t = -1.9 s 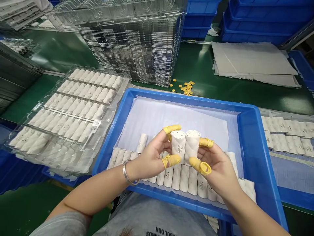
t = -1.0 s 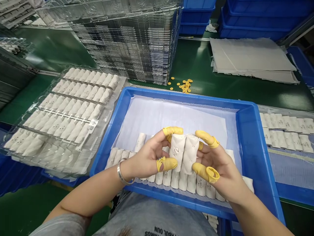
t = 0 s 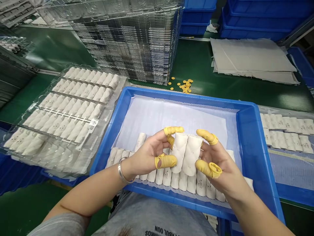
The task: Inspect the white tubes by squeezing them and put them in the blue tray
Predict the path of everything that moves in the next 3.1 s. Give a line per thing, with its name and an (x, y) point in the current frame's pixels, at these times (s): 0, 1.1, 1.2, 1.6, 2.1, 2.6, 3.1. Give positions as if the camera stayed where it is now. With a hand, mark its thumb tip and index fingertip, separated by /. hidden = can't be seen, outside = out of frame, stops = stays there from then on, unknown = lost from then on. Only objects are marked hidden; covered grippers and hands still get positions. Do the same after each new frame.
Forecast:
left hand: (178, 164)/(184, 131) (175, 157)/(181, 128) (175, 157)/(181, 128) (175, 155)/(183, 130) (178, 166)/(183, 130) (174, 155)/(181, 126) (177, 161)/(182, 129)
right hand: (197, 160)/(197, 132) (201, 156)/(200, 131) (200, 156)/(201, 131) (202, 156)/(200, 134) (195, 159)/(197, 133) (202, 155)/(201, 132) (191, 165)/(199, 132)

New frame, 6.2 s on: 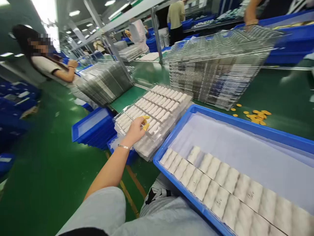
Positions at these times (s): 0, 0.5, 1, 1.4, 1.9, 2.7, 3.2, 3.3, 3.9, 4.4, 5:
white quilted tube: (194, 155) (198, 156) (262, 171) (267, 177) (264, 183) (271, 188) (273, 184) (273, 185) (273, 186) (276, 187) (275, 187)
white quilted tube: hidden hidden (293, 191) (298, 201) (291, 199) (299, 202) (299, 198) (300, 199) (297, 201) (303, 203) (302, 202)
left hand: (148, 126)/(150, 119) (194, 161)/(200, 151) (274, 177)/(268, 156) (274, 198)/(271, 162) (281, 214)/(271, 168) (272, 222)/(279, 167) (273, 217)/(276, 163) (275, 215)/(276, 164) (272, 191)/(276, 166) (269, 188)/(279, 165) (267, 188)/(277, 164)

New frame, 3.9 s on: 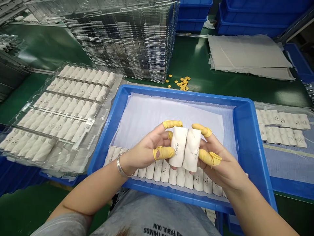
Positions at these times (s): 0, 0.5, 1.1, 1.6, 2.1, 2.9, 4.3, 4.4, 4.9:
white quilted tube: (192, 150) (194, 150) (194, 150) (191, 150) (192, 149) (191, 150) (190, 151) (192, 148) (196, 157)
left hand: (177, 152)/(183, 125) (175, 150)/(183, 124) (175, 151)/(182, 123) (177, 160)/(183, 126) (175, 153)/(181, 123) (176, 155)/(183, 128) (179, 156)/(188, 134) (182, 158)/(189, 139) (183, 159)/(193, 147)
right hand: (199, 149)/(191, 126) (200, 147)/(197, 126) (202, 149)/(198, 125) (196, 153)/(194, 125) (202, 149)/(197, 125) (201, 151)/(195, 127) (194, 154)/(193, 127) (190, 156)/(194, 130) (186, 160)/(188, 145)

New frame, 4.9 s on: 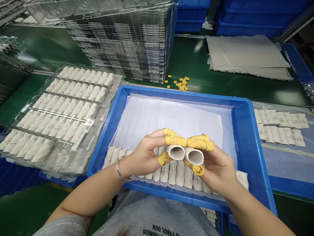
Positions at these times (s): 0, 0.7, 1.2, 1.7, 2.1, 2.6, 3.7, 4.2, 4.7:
white quilted tube: (176, 151) (177, 151) (165, 132) (178, 137) (177, 141) (175, 149) (176, 147) stops
white quilted tube: (194, 156) (194, 155) (204, 142) (195, 138) (192, 144) (190, 145) (189, 149) stops
left hand: (181, 159)/(191, 146) (181, 158)/(191, 146) (169, 140)/(161, 128) (180, 148)/(178, 130) (180, 154)/(175, 128) (181, 157)/(184, 130) (175, 152)/(180, 123) stops
right hand: (185, 160)/(186, 145) (184, 158)/(184, 145) (198, 147)/(211, 140) (189, 147)/(192, 134) (185, 153)/(194, 127) (191, 153)/(199, 127) (195, 152)/(198, 128) (194, 151)/(195, 126) (198, 153)/(198, 128)

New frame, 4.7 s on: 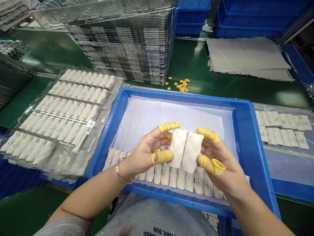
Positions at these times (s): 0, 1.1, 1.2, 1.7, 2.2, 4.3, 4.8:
left hand: (175, 156)/(179, 126) (176, 157)/(181, 128) (174, 154)/(181, 126) (178, 162)/(182, 129) (180, 161)/(186, 140) (59, 143)/(54, 138) (77, 145)/(71, 141)
right hand: (199, 155)/(199, 130) (197, 154)/(198, 130) (200, 154)/(200, 130) (193, 157)/(196, 131) (190, 156)/(194, 134) unknown

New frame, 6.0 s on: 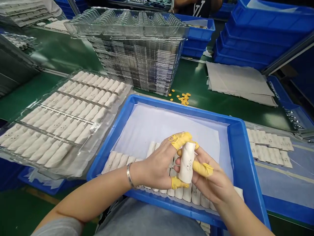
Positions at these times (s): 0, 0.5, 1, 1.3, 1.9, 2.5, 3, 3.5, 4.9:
white quilted tube: (187, 162) (185, 164) (186, 163) (186, 164) (186, 166) (185, 164) (184, 164) (184, 168) (192, 173)
left hand: (190, 185)/(194, 138) (184, 190)/(188, 138) unknown
right hand: (192, 160)/(181, 143) (190, 173)/(180, 153) (193, 168)/(179, 151) (192, 175)/(181, 156) (188, 173)/(181, 157) (187, 173)/(178, 153) (185, 169)/(176, 157) (176, 174)/(173, 159) (200, 170)/(189, 150)

